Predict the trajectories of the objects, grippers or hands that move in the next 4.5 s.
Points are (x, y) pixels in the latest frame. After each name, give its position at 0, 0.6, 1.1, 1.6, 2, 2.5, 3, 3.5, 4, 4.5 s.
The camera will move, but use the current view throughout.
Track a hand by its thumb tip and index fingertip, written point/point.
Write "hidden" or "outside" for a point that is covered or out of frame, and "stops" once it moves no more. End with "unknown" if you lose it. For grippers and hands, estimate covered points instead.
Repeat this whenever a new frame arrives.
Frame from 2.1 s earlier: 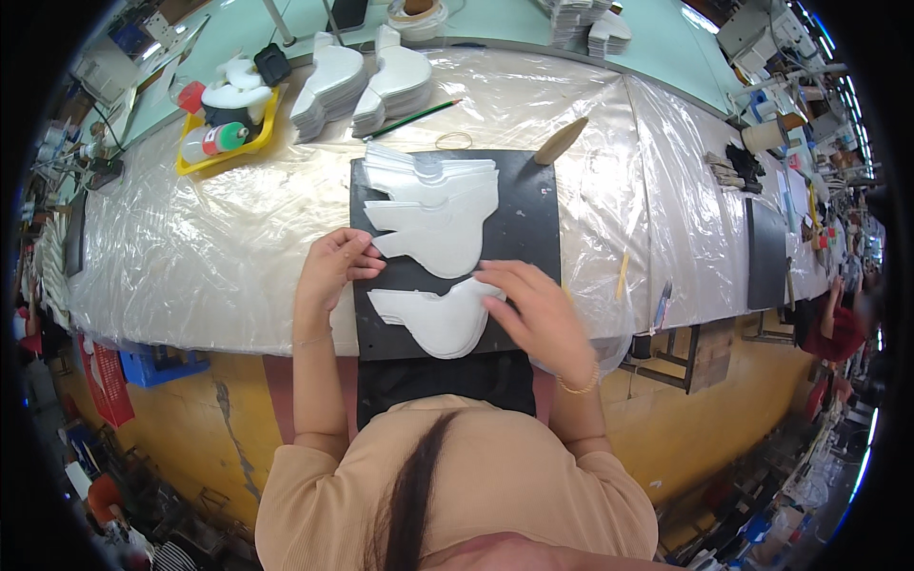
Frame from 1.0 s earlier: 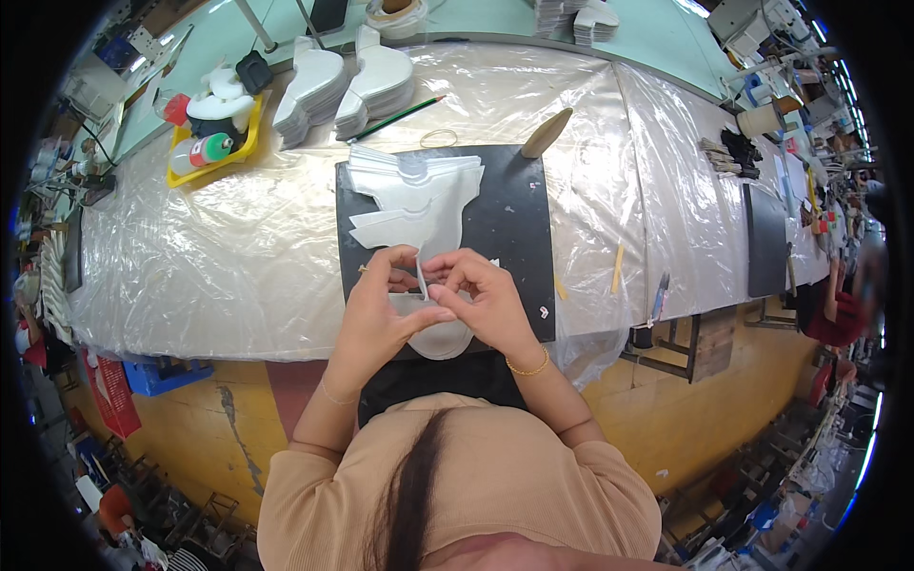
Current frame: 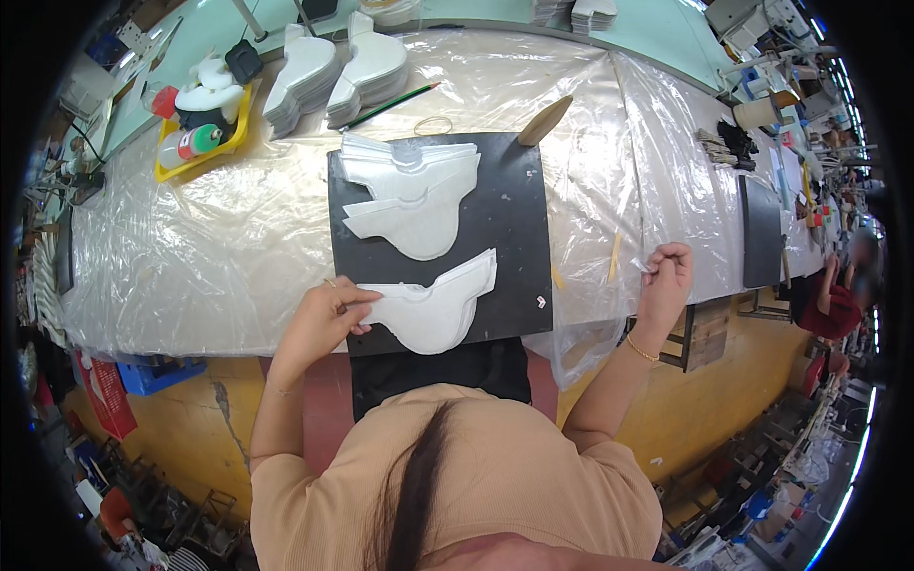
white curved fabric piece: (420, 227) (421, 229) (458, 242) (463, 237) (454, 266) (455, 331) (435, 339) stops
white curved fabric piece: hidden hidden (419, 225) (419, 225) (419, 225) (419, 225) (419, 225) (445, 240) (450, 252) (458, 247)
clear plastic backing film: (638, 271) (523, 281) (503, 279) (482, 276) (464, 274) (598, 283) (610, 269) hidden hidden hidden
left hand: (371, 311)/(376, 296) (348, 221)/(343, 215) (404, 264)/(411, 262) (415, 274)/(417, 275) (406, 270)/(406, 246) (403, 317)/(412, 301) (363, 227)/(341, 205) (389, 257)/(394, 252) (432, 288)/(434, 284) (425, 290)/(428, 284)
right hand: (657, 257)/(663, 246) (514, 236)/(513, 232) (407, 306)/(438, 275) (436, 281)/(454, 280) (473, 274)/(490, 287) (615, 258)/(634, 250) (622, 229)/(627, 221) (426, 282)/(444, 258) (413, 308)/(458, 284) (428, 300)/(457, 291)

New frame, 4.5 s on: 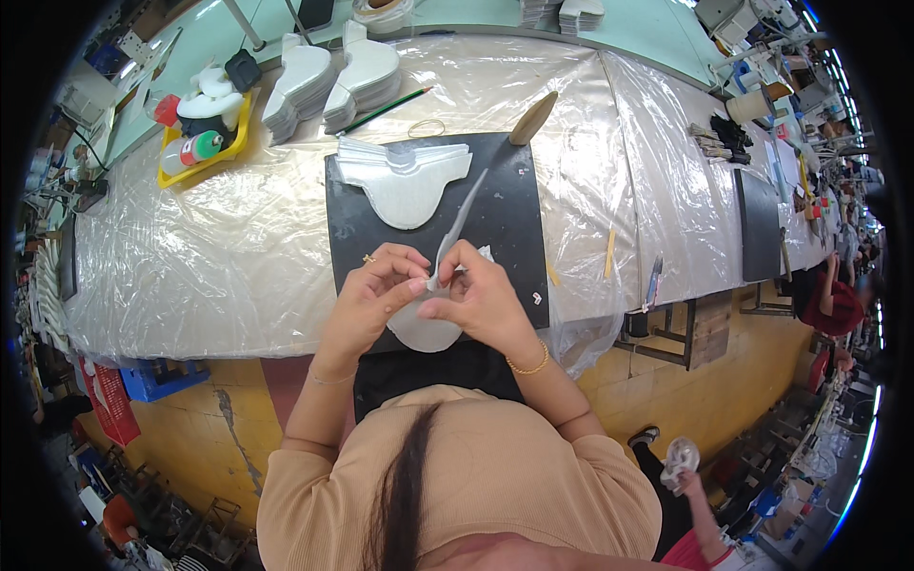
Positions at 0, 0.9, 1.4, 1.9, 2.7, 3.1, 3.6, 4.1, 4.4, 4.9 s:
white curved fabric piece: (448, 240) (460, 284) (440, 327) (423, 328) stops
white curved fabric piece: (406, 194) (406, 194) (406, 194) (406, 194) (406, 194) (406, 243) (419, 263) (420, 255) (425, 264) (457, 314)
clear plastic backing film: hidden (522, 293) (607, 281) (605, 253) (554, 276) (527, 283) (447, 284) (466, 322) (457, 299) (560, 299)
left hand: (419, 285)/(423, 280) (389, 291)/(394, 263) (384, 319)/(393, 300) (348, 167)/(328, 148) (356, 216)/(324, 214) (341, 228)/(336, 239) (383, 266)/(390, 262) (412, 290)/(414, 279) (406, 286)/(403, 263) (392, 322)/(400, 305)
right hand: (422, 296)/(452, 287) (531, 270)/(549, 282) (638, 254)/(649, 265) (616, 228)/(623, 245) (562, 226)/(572, 231) (520, 238)/(517, 240) (396, 298)/(421, 268) (421, 286)/(441, 289) (435, 288)/(453, 299) (581, 267)/(599, 275)

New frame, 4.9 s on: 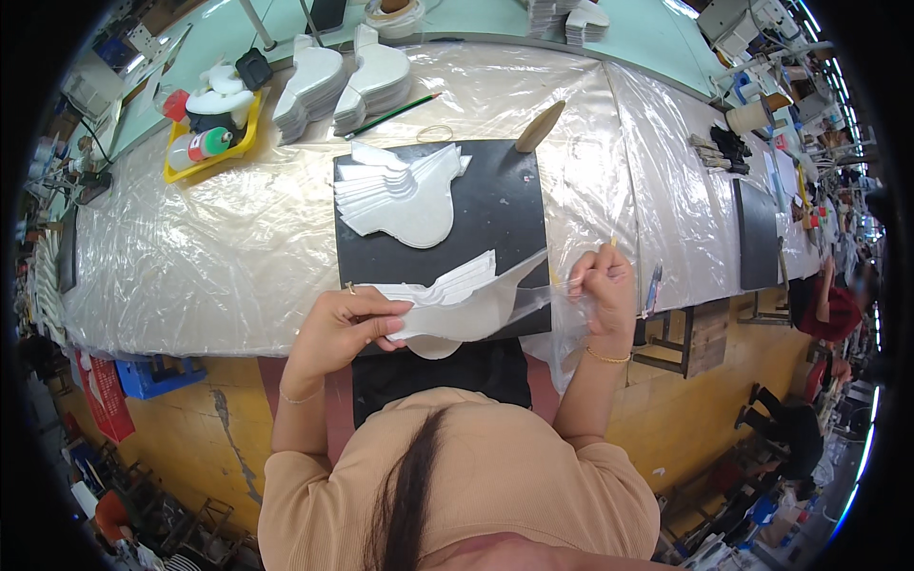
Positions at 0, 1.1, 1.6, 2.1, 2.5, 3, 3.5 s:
white curved fabric piece: (468, 311) (430, 320) (432, 328) stops
white curved fabric piece: (416, 218) (416, 218) (414, 220) (407, 224) (408, 227) (420, 232) (427, 244)
clear plastic backing film: (563, 303) (620, 259) (546, 281) (482, 269) (482, 271) (459, 283) (457, 293)
left hand: (398, 322)/(407, 305) (414, 316)/(385, 247) (348, 221)/(336, 228) (334, 219)/(326, 235) (343, 227)/(335, 245) (377, 258)/(385, 261) (424, 288)/(432, 285)
right hand: (583, 272)/(601, 280) (613, 247)/(615, 256) (529, 239)/(540, 239) (449, 263)/(461, 258) (451, 266)/(461, 262) (416, 284)/(432, 259) (410, 324)/(446, 281)

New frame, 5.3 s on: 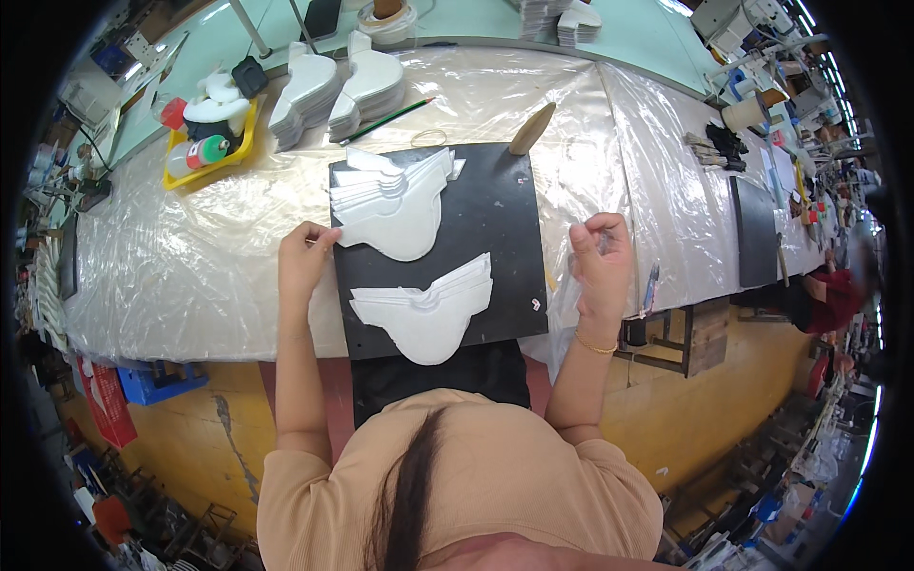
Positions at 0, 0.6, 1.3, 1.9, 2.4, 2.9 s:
white curved fabric piece: (403, 228) (436, 242) (452, 255) (433, 318) stops
white curved fabric piece: hidden (403, 214) (403, 214) (403, 214) (404, 215) (418, 229)
clear plastic backing film: (588, 258) (450, 293) (465, 306) (640, 280) (623, 274) (484, 270)
left hand: (343, 231)/(330, 231) (414, 274)/(420, 274) (410, 280)/(411, 256) (402, 322)/(405, 305) (346, 214)/(332, 222) (366, 249)/(368, 248)
right hand: (571, 228)/(589, 225) (404, 321)/(443, 279) (464, 253)/(467, 266) (685, 234)/(677, 249) (601, 227)/(619, 228) (438, 279)/(454, 256)

